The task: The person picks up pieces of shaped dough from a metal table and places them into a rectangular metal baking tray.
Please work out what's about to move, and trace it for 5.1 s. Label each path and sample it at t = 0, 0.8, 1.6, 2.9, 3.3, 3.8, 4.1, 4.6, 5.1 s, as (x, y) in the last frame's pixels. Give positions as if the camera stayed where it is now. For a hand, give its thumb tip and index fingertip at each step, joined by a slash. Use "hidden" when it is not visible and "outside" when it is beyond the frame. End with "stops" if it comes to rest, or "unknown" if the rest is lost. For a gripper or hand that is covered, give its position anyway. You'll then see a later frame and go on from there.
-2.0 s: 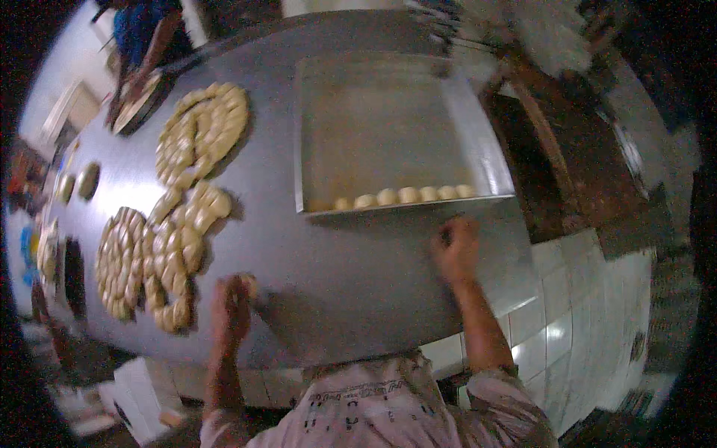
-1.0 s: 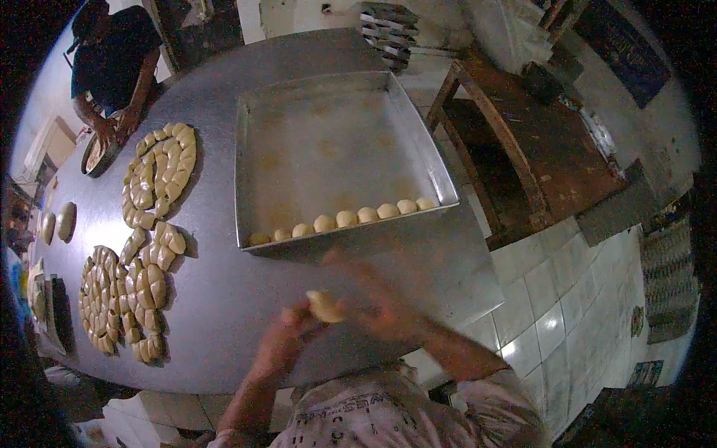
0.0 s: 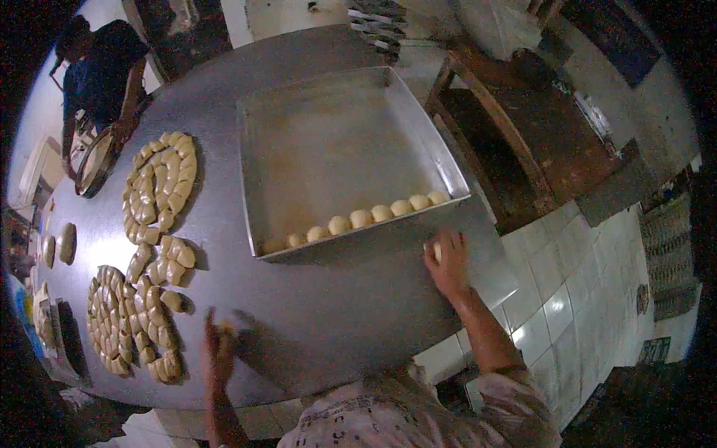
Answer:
small dough ball: (436, 252) (372, 171) (266, 231) stops
small dough ball: (225, 332) (246, 335) (421, 237) (285, 226) stops
small dough ball: hidden hidden (174, 286) (248, 319) (439, 272) (426, 266) (439, 250) (308, 217) (305, 222)
small dough ball: hidden hidden hidden hidden hidden (228, 327) (265, 327) (260, 311) (429, 293)
left hand: (231, 330)/(218, 312) (258, 336)/(246, 332) (183, 290)/(162, 278) (244, 320)/(250, 312) (163, 282)/(152, 260) (225, 325)/(218, 322) (275, 323)/(270, 332) (266, 316)/(262, 309) (184, 290)/(167, 274)
right hand: (425, 257)/(431, 247) (378, 170)/(376, 155) (417, 242)/(431, 227) (298, 216)/(297, 195) (439, 262)/(443, 245) (425, 255)/(431, 245) (444, 249)/(446, 239) (319, 209)/(319, 194) (426, 275)/(430, 258)

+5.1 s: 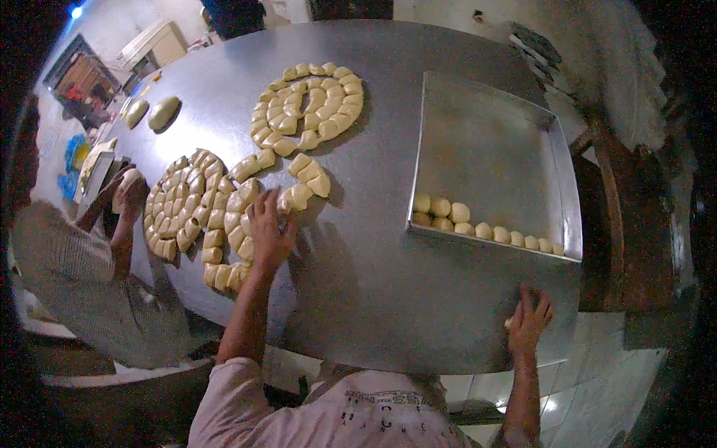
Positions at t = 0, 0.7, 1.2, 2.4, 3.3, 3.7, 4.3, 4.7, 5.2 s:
small dough ball: (510, 324) (548, 298) (554, 211) (476, 213) stops
small dough ball: (298, 195) (373, 290) (390, 285) (510, 296) (494, 217) stops
small dough ball: (285, 203) (373, 273) (370, 276) (426, 299) (418, 280) (520, 307) (538, 307) (565, 266) (507, 219)
small dough ball: hidden hidden hidden hidden (318, 183) (318, 183) (370, 251) (408, 272) (456, 296)
small dough ball: hidden hidden hidden hidden (312, 173) (312, 173) (368, 237) (401, 265) (445, 286)
small dough ball: hidden hidden hidden hidden (299, 164) (299, 164) (359, 220) (380, 260) (423, 279)
left hand: (296, 214)/(287, 190) (392, 289)/(385, 274) (389, 286)/(383, 263) (432, 308)/(427, 293) (405, 289)/(410, 285) (308, 174)/(287, 168) (369, 229)/(359, 207) (398, 268)/(384, 247) (432, 287)/(426, 269)
right hand: (519, 307)/(528, 295) (535, 294)/(544, 289) (548, 215)/(551, 206) (526, 284)/(538, 280) (475, 255)/(479, 230) (526, 295)/(538, 283) (528, 297)/(537, 291) (567, 266)/(571, 257) (459, 309)/(464, 285)

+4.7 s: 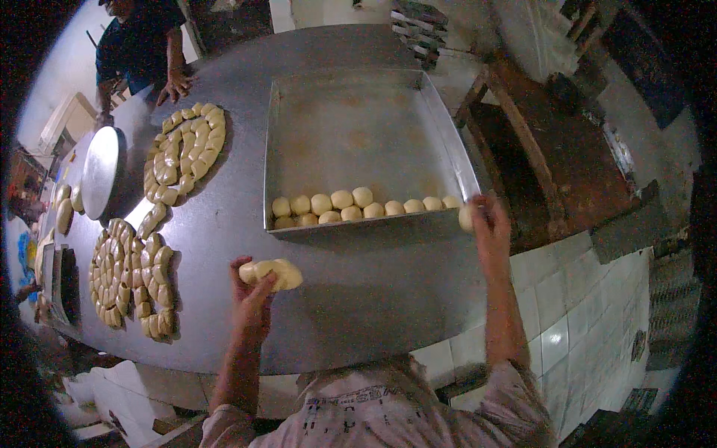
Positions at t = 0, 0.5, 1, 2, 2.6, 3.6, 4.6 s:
small dough ball: (467, 217) (386, 187) stops
small dough ball: (288, 276) (336, 286) (396, 277) (474, 260) (406, 183) stops
small dough ball: (268, 271) (308, 279) (309, 286) (294, 288) (327, 290) (475, 255) (424, 181)
small dough ball: (249, 272) (284, 279) (287, 284) (269, 291) (299, 295) (342, 231) (422, 302)
left hand: (273, 274)/(258, 259) (308, 284)/(296, 268) (298, 288)/(291, 277) (286, 296)/(278, 284) (305, 305)/(304, 292) (349, 241)/(344, 220) (258, 328)/(261, 317)
right hand: (469, 216)/(473, 206) (344, 298)/(340, 272) (410, 268)/(418, 259) (469, 261)/(477, 248) (349, 279)/(348, 247) (457, 260)/(464, 253) (410, 305)/(410, 287)

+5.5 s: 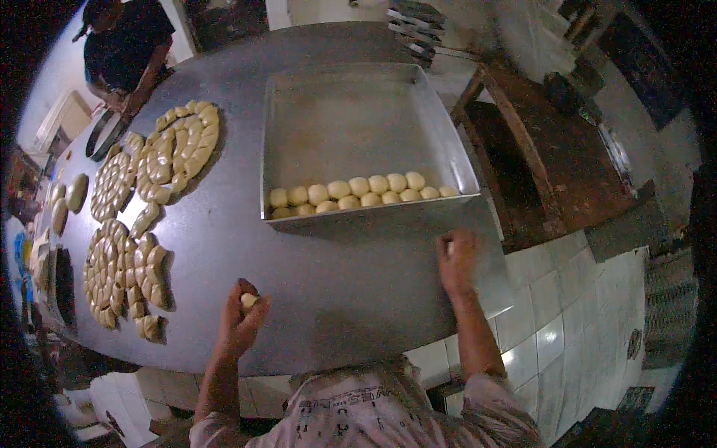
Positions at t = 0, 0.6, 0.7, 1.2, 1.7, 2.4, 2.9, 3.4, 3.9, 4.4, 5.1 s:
small dough ball: (450, 249) (429, 178) stops
small dough ball: (249, 301) (249, 307) (286, 299) (418, 261) (444, 280) (453, 176) (446, 177) stops
small dough ball: hidden hidden hidden hidden (147, 317) (257, 276) (423, 306) (457, 244) (452, 269) (276, 181) (276, 181)
small dough ball: hidden hidden hidden hidden hidden (238, 284) (218, 280) (267, 281) (241, 303) (222, 310) (428, 281)
left hand: (258, 300)/(250, 305) (270, 293)/(265, 288) (283, 297)/(285, 290) (154, 324)/(156, 319) (147, 313)/(137, 313) (239, 292)/(238, 274) (229, 283)/(228, 276) (268, 294)/(261, 278) (260, 300)/(247, 296) (219, 298)/(220, 300) (162, 299)/(145, 291)
right hand: (443, 254)/(447, 248) (447, 171)/(447, 162) (398, 224)/(397, 203) (421, 254)/(429, 240) (430, 265)/(438, 252) (485, 160)/(488, 149) (414, 307)/(419, 281) (443, 244)/(451, 242) (443, 268)/(448, 254) (285, 182)/(288, 169) (422, 269)/(433, 259)

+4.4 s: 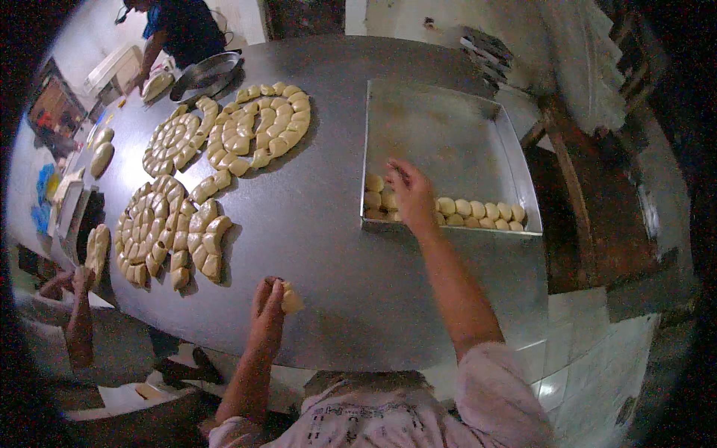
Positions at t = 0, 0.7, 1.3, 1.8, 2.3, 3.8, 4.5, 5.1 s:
small dough ball: (289, 298) (481, 306) (505, 285) (393, 180) (385, 184) stops
small dough ball: hidden (194, 270) (298, 297) (278, 286) (479, 308) (401, 188) stops
small dough ball: hidden hidden hidden (180, 277) (180, 277) (358, 280) (500, 297) (520, 294)
small dough ball: hidden hidden hidden (180, 260) (180, 260) (329, 277) (353, 271) (330, 277)
left hand: (292, 285)/(290, 288) (210, 272)/(192, 259) (302, 291)/(296, 288) (291, 282)/(287, 279) (181, 277)/(176, 272) (339, 283)/(341, 270) (370, 288)/(364, 277) (352, 283)/(336, 290)
right hand: (381, 187)/(383, 176) (479, 294)/(490, 286) (507, 284)/(513, 277) (405, 176)/(408, 166) (475, 294)/(480, 280) (396, 238)/(400, 211) (488, 292)/(497, 287) (513, 291)/(520, 279)

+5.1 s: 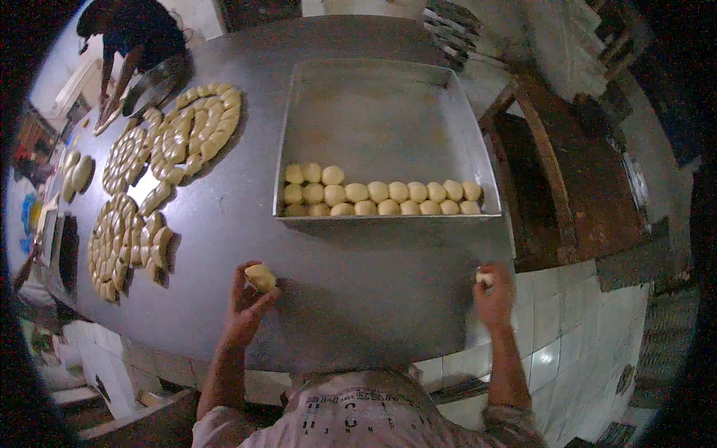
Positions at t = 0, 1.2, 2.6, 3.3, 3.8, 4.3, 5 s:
small dough ball: (484, 278) (351, 170) stops
small dough ball: (260, 277) (458, 274) (372, 169) stops
small dough ball: hidden (150, 258) (253, 293) (430, 302) (468, 256) (435, 148) (396, 172)
small dough ball: hidden hidden hidden (165, 255) (230, 274) (300, 278) (446, 280)
small dough piece: hidden hidden hidden hidden (212, 256) (271, 269) (245, 269)
left hand: (278, 282)/(263, 290) (170, 281)/(155, 265) (244, 295)/(261, 289) (168, 266)/(163, 249) (223, 275)/(220, 258) (279, 283)/(271, 262) (236, 268)/(242, 261)
right hand: (471, 276)/(480, 263) (444, 267)/(451, 260) (343, 210)/(342, 194) (425, 291)/(436, 281) (457, 261)/(465, 253) (438, 156)/(444, 142) (449, 265)/(460, 252)

